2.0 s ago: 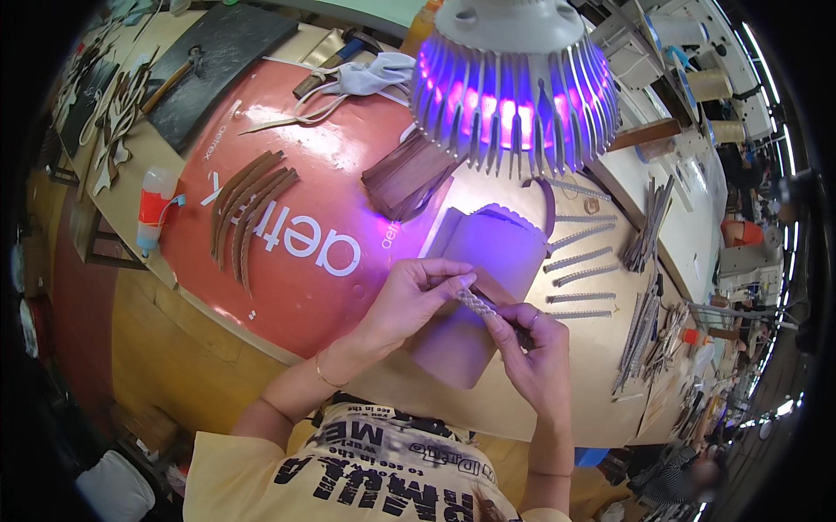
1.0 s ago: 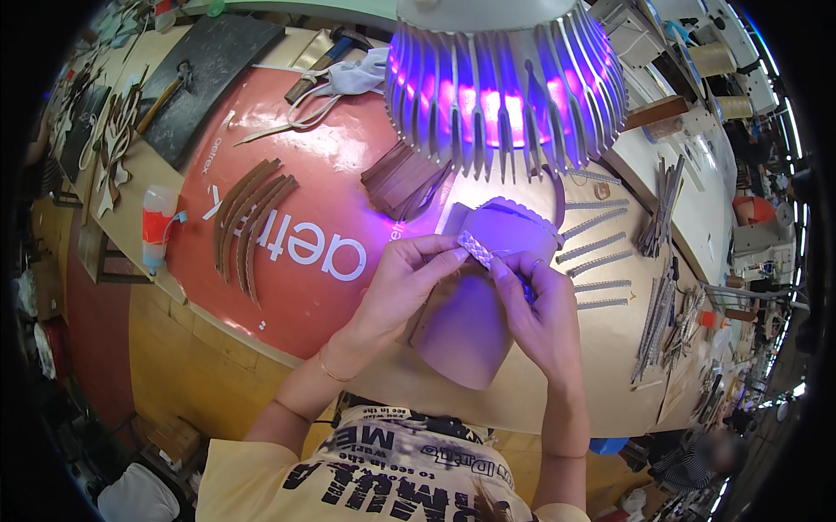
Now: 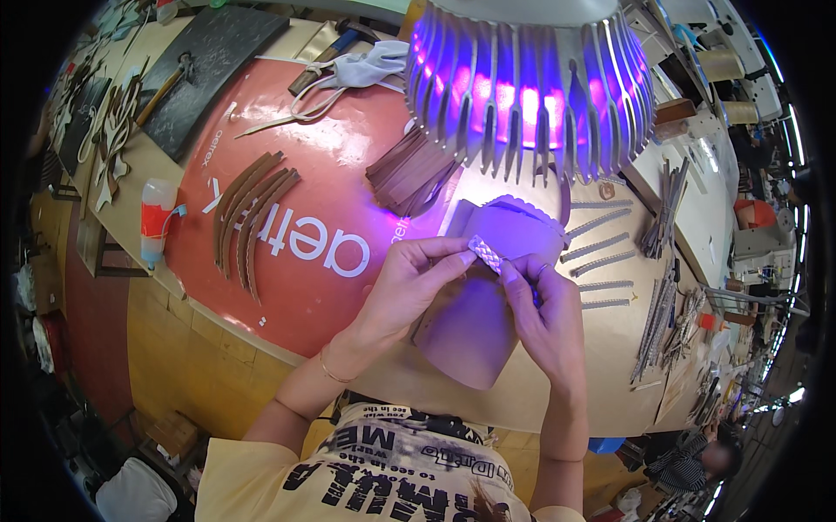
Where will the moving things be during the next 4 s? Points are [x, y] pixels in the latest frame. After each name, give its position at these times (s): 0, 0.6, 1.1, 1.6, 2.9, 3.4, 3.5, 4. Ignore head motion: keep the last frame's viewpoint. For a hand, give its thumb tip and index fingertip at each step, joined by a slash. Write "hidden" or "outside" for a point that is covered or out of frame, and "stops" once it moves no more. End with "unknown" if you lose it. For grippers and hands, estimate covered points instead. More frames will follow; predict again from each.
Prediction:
metallic braided strip: [502, 268] [498, 266] [496, 267] [501, 261] [647, 341] [532, 289] [514, 277] [507, 251]
brown leather strip: hidden hidden [478, 269] hidden hidden [520, 295] [516, 288] [496, 258]
left hand: [468, 257]/[482, 244] [462, 246]/[477, 252] [455, 238]/[469, 248] [466, 243]/[480, 240] [614, 332]/[635, 309] [507, 297]/[510, 287] [488, 282]/[494, 274] [480, 249]/[494, 247]
right hand: [508, 268]/[504, 279] [506, 267]/[506, 278] [497, 262]/[501, 275] [505, 255]/[505, 266] [631, 324]/[616, 324] [545, 298]/[537, 309] [521, 281]/[516, 292] [513, 252]/[510, 264]

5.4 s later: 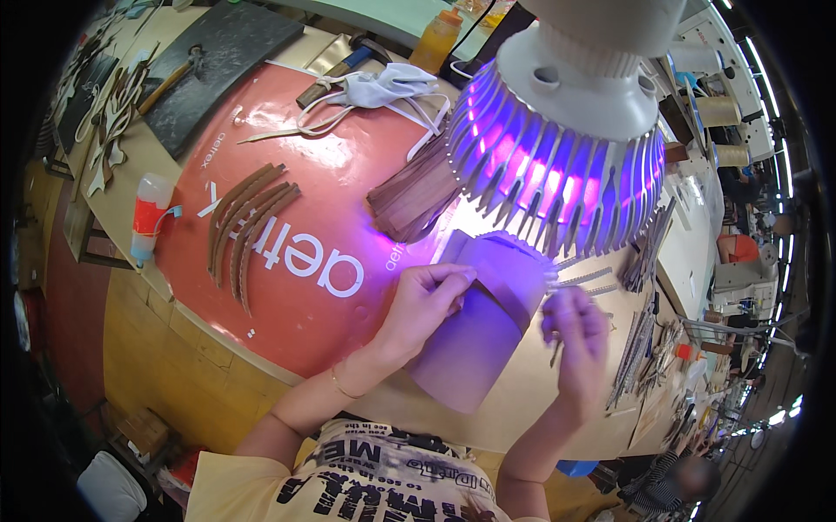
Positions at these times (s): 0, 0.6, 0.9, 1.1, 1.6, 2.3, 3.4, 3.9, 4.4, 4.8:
metallic braided strip: [556, 333] [494, 287] [494, 287] [494, 285] [494, 285] [498, 288] [496, 288] [490, 287] stops
brown leather strip: [500, 295] [484, 294] [483, 294] [483, 293] [483, 292] hidden hidden hidden hidden hidden
brown strap with metallic braid: hidden hidden hidden hidden hidden hidden [292, 195] [388, 225] [481, 251] [466, 251]
left hand: [469, 275]/[482, 274] [471, 277]/[484, 282] [471, 278]/[483, 282] [471, 278]/[484, 281] [472, 277]/[485, 279] [475, 277]/[486, 276] [298, 208]/[301, 195] [359, 242]/[373, 236] [438, 255]/[457, 262] [424, 260]/[444, 265]
right hand: [560, 292]/[543, 301] [502, 290]/[497, 309] [502, 289]/[497, 308] [501, 287]/[496, 299] [503, 287]/[497, 303] [505, 290]/[500, 301] [502, 286]/[496, 301] [498, 289]/[494, 296] stops

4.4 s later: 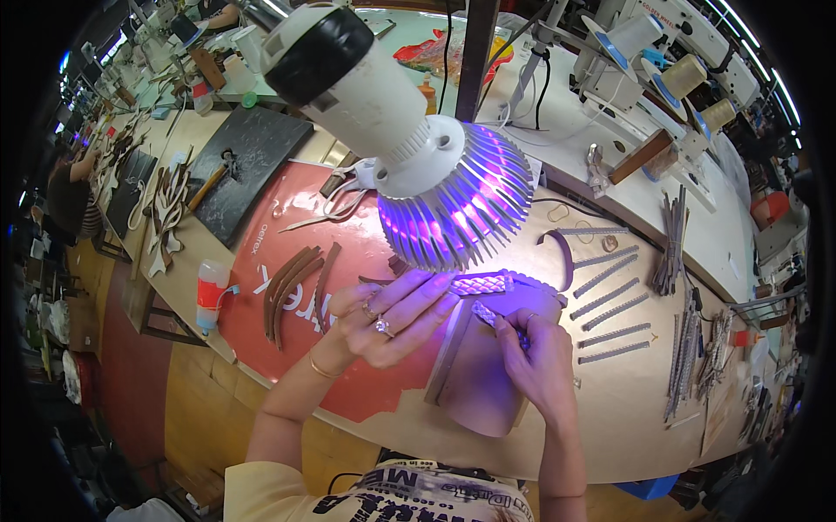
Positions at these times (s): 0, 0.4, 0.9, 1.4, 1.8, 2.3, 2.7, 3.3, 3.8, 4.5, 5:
metallic braided strip: [496, 322] [497, 323] [502, 321] [510, 318] [502, 317] [503, 320] [528, 331] [592, 387] [521, 350] stops
brown strap with metallic braid: [457, 287] [445, 290] [371, 284] [328, 333] stops
left hand: [436, 298]/[449, 301] [425, 304]/[438, 305] [367, 301]/[370, 291] [439, 329]/[442, 311] [478, 321]/[491, 310] [476, 317]/[490, 311] [505, 320]/[513, 320] [572, 386]/[572, 378] [483, 340]/[491, 339] [479, 339]/[488, 338] [485, 360]/[485, 326]
right hand: [502, 320]/[505, 330] [502, 319]/[505, 331] [509, 320]/[507, 332] [517, 319]/[511, 335] [507, 316]/[507, 329] [506, 319]/[508, 329] [534, 335]/[535, 342] [597, 388]/[594, 393] [527, 349]/[533, 353] stops

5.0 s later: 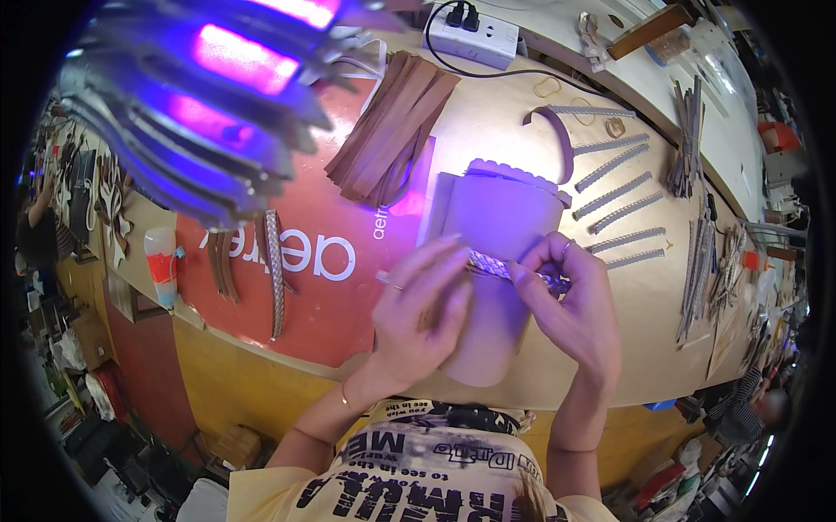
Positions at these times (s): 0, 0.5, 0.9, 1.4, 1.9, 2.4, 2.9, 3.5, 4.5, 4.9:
metallic braided strip: [506, 270] [526, 278] [522, 278] [509, 273] [516, 275] [514, 275] [501, 267] [515, 269] [500, 271] [503, 272]
brown leather strip: [491, 274] [510, 266] [506, 266] [497, 274] [504, 267] [501, 266] [498, 261] [507, 273] stops
left hand: [467, 285]/[460, 242] [482, 321]/[479, 255] [474, 317]/[475, 254] [464, 312]/[457, 251] [487, 335]/[481, 264] [481, 337]/[475, 263] [485, 335]/[484, 258] [492, 341]/[490, 255] [488, 348]/[487, 260] [487, 348]/[485, 259]
right hand: [514, 267]/[525, 273] [538, 283]/[546, 285] [536, 279]/[539, 284] [519, 278]/[537, 294] [527, 278]/[545, 285] [527, 275]/[531, 283] [518, 271]/[542, 286] [545, 269]/[551, 280] [534, 257]/[529, 270] [543, 257]/[532, 268]

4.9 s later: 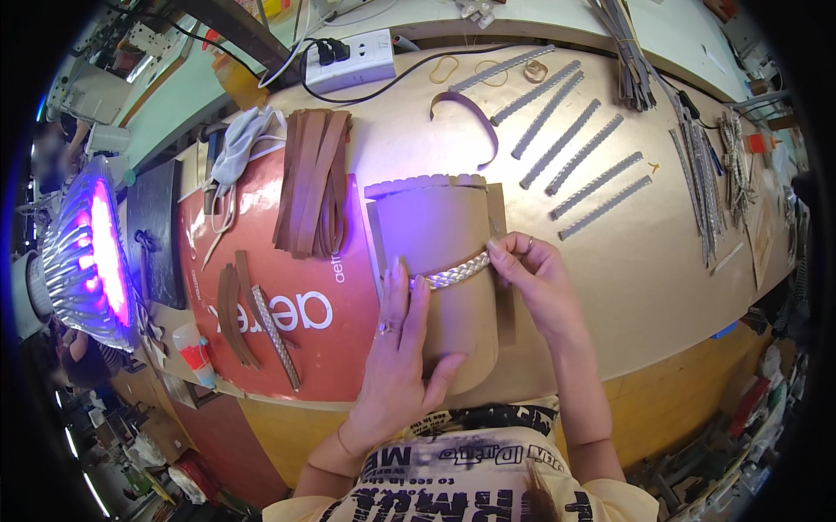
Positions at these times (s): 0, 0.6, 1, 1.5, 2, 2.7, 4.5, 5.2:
metallic braided strip: [449, 277] [446, 278] [456, 267] [433, 283] [444, 279] [435, 271] [481, 320] [340, 336]
brown leather strip: [448, 273] [445, 274] [456, 264] [433, 286] [444, 282] [439, 275] [481, 320] [340, 336]
left hand: [461, 354]/[416, 274] [460, 356]/[413, 275] [461, 349]/[415, 270] [451, 344]/[405, 268] [437, 329]/[390, 261] [412, 317]/[402, 309] [269, 295]/[259, 299] [342, 357]/[330, 321]
right hand: [491, 245]/[486, 259] [484, 249]/[491, 249] [499, 238]/[503, 231] [440, 361]/[459, 269] [456, 338]/[498, 259] [477, 296]/[506, 250] [471, 320]/[454, 315] [340, 358]/[334, 338]

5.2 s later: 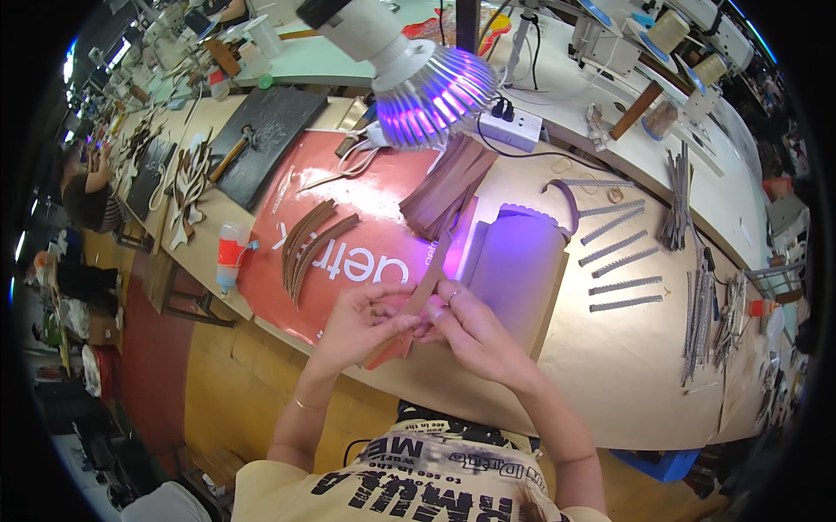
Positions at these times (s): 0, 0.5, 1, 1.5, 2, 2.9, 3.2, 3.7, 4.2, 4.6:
metallic braided strip: [423, 295] [325, 247] hidden hidden hidden hidden hidden hidden hidden hidden
brown leather strip: [423, 295] [325, 247] hidden hidden hidden hidden hidden hidden hidden hidden
brown leather strip: hidden hidden hidden hidden [339, 152] [550, 304] [519, 302] [509, 301] [510, 297] [505, 292]
metallic braided strip: [626, 303] [626, 303] [626, 303] [626, 303] [626, 303] [626, 303] [626, 303] [623, 306] [581, 307] [504, 213]
left hand: [410, 314]/[413, 284] [331, 247]/[325, 235] [482, 178]/[474, 164] [478, 174]/[471, 168] [336, 146]/[346, 144] [545, 318]/[549, 278] [493, 281]/[487, 263] [472, 285]/[469, 267] [480, 289]/[477, 267] [488, 290]/[487, 264]
right hand: [426, 305]/[417, 294] [560, 287]/[565, 257] [492, 152]/[496, 162] [481, 168]/[488, 176] [489, 173]/[503, 175] [572, 316]/[559, 328] [558, 303]/[558, 308] [609, 323]/[606, 301] [584, 295]/[568, 285] [502, 209]/[490, 200]

